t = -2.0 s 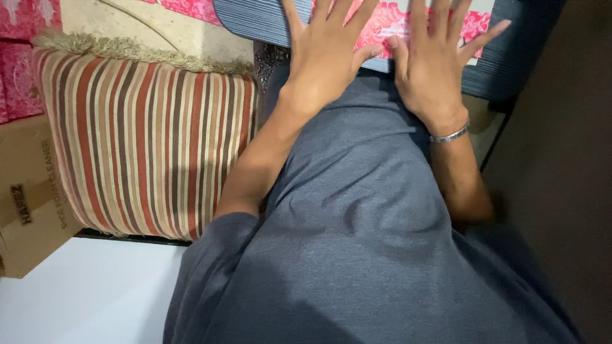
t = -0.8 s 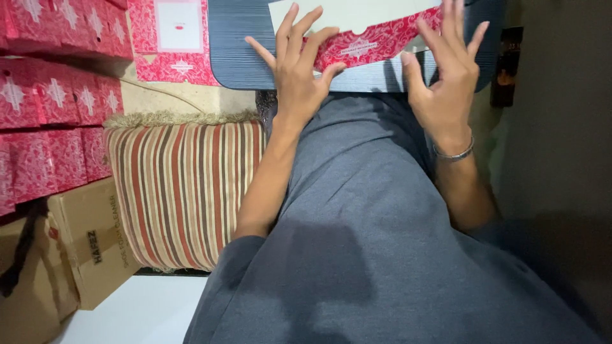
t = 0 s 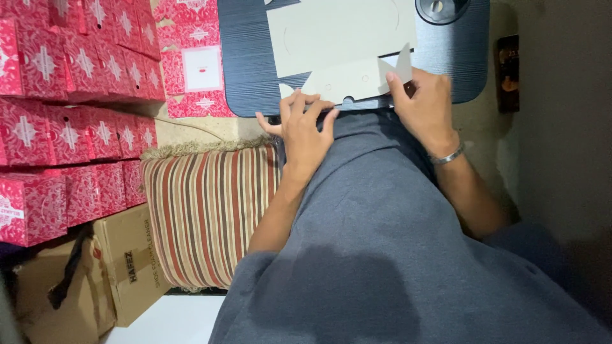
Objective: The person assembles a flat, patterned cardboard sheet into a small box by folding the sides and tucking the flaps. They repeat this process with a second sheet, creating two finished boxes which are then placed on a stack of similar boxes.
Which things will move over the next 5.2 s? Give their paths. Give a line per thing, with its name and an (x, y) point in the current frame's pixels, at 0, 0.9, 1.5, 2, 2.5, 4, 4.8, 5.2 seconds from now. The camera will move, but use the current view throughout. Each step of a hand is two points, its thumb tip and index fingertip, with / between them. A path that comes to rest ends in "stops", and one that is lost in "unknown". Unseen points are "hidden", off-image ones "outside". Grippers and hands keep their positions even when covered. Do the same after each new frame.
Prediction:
pink patterned cardboard box sheet: (342, 33) (338, 51) (337, 46) (335, 48) (339, 30) (302, 49) (316, 47) (313, 57)
left hand: (335, 109)/(330, 107) (363, 67)/(366, 36) (361, 69)/(365, 35) (377, 79)/(362, 35) (383, 104)/(368, 58) (362, 139)/(358, 98) (356, 117)/(337, 63) (371, 106)/(346, 40)
right hand: (392, 72)/(395, 92) (354, 94)/(364, 52) (346, 121)/(360, 73) (338, 114)/(361, 43) (359, 114)/(374, 58) (349, 110)/(353, 67) (346, 110)/(343, 76) (370, 114)/(351, 86)

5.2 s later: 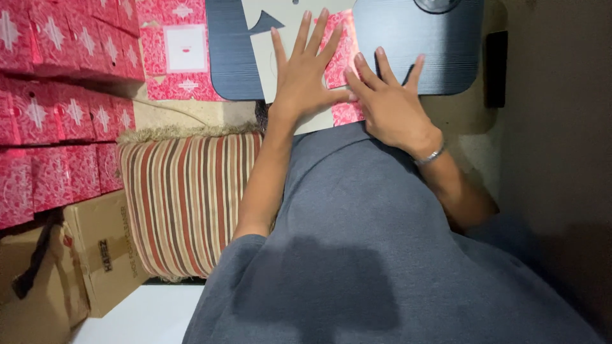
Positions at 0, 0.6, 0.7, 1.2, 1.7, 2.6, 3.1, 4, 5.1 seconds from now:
pink patterned cardboard box sheet: (308, 38) (305, 47) (306, 49) (307, 51) (309, 57) (317, 61) (319, 72) (322, 63) (325, 67)
left hand: (365, 93)/(343, 22) (362, 95)/(337, 19) (360, 88)/(339, 20) (361, 82)/(339, 33) (363, 84)/(339, 26) (339, 64)/(340, 39) (343, 69)/(338, 26) (356, 65)/(334, 7) (353, 63)/(346, 15)
right hand: (364, 102)/(346, 71) (333, 90)/(356, 36) (332, 79)/(352, 25) (323, 45)/(331, 15) (355, 118)/(345, 59) (371, 96)/(358, 84) (381, 133)/(365, 110) (360, 53)/(375, 7) (340, 96)/(362, 29)

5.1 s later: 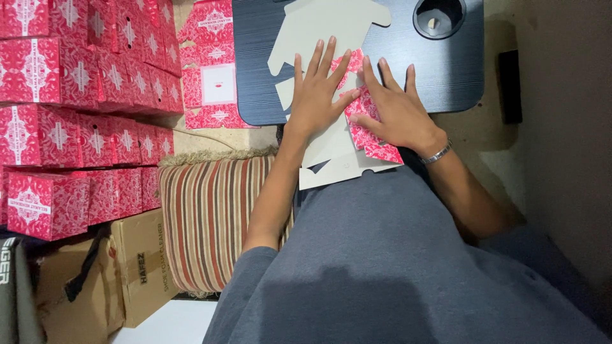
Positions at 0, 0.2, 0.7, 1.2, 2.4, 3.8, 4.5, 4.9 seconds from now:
pink patterned cardboard box sheet: (335, 94) (335, 94) (334, 95) (344, 105) (347, 126) stops
left hand: (360, 89)/(351, 48) (360, 90)/(351, 49) (350, 91)/(349, 50) (370, 110)/(362, 73) (371, 98)/(368, 57) (364, 95)/(365, 52) stops
right hand: (348, 117)/(365, 59) (338, 108)/(360, 51) (337, 94)/(354, 38) (371, 95)/(374, 65) (351, 104)/(366, 44) (344, 82)/(362, 36) (354, 93)/(364, 52) (345, 72)/(359, 29)

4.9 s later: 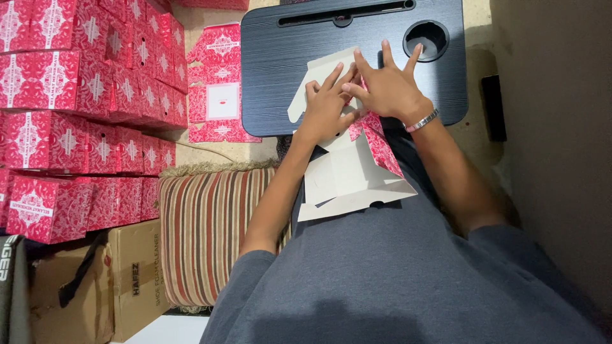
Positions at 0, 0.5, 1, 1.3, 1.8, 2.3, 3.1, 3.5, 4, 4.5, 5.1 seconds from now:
pink patterned cardboard box sheet: (345, 136) (345, 135) (346, 124) (340, 105) (334, 80) (331, 74) (326, 53) stops
left hand: (361, 111)/(362, 73) (366, 109)/(361, 73) (364, 93)/(359, 57) (359, 73)/(351, 37) (353, 36)/(349, 9) (344, 30)/(346, 13) (317, 96)/(295, 72) (315, 92)/(288, 73) (313, 94)/(286, 68) (321, 133)/(308, 80) (330, 114)/(302, 76)
right hand: (344, 86)/(356, 50) (370, 120)/(367, 94) (368, 121)/(368, 90) (368, 124)/(366, 91) (373, 112)/(367, 87) (349, 116)/(353, 87) (343, 83)/(344, 57) (336, 117)/(335, 85) (334, 114)/(329, 85) (334, 110)/(332, 81) (338, 108)/(333, 82)

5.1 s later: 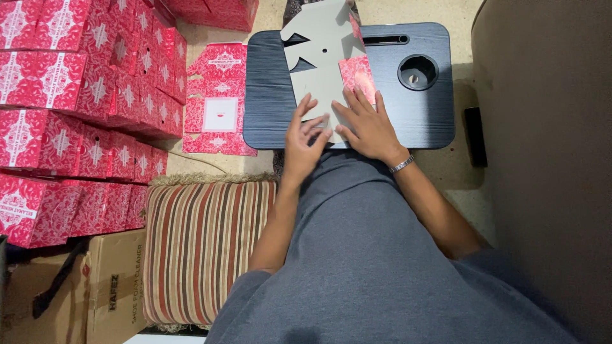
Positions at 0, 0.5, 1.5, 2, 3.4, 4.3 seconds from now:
pink patterned cardboard box sheet: (328, 74) (329, 73) (337, 72) (337, 70) (342, 73) (334, 88)
left hand: (331, 131)/(306, 94) (357, 160)/(352, 137) (357, 157)/(341, 124) (334, 127)/(299, 99) (341, 94)/(330, 75) (323, 107)/(290, 83)
right hand: (336, 127)/(332, 102) (342, 123)/(334, 101) (344, 124)/(339, 100) (343, 122)/(340, 99) (341, 127)/(341, 102) (330, 169)/(335, 121)

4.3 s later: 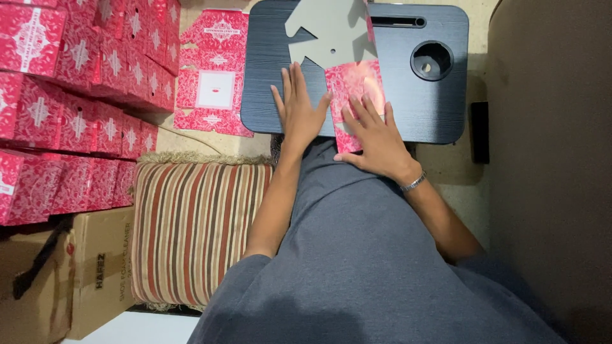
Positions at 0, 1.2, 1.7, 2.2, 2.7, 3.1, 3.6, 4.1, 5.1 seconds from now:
pink patterned cardboard box sheet: (344, 73) (350, 89) (352, 89) (352, 89) (353, 102) stops
left hand: (330, 92)/(296, 63) (336, 94)/(327, 60) (336, 105)/(337, 78) (338, 81)/(325, 52) (329, 74)/(306, 48) (324, 74)/(307, 42) (344, 87)/(346, 72) (334, 94)/(333, 86) (340, 79)/(323, 39)
right hand: (333, 159)/(342, 109) (336, 130)/(374, 62) (328, 113)/(342, 74) (334, 110)/(344, 76) (337, 108)/(351, 99) (335, 111)/(366, 55) (335, 107)/(350, 67) (334, 105)/(343, 72) (336, 107)/(344, 72)

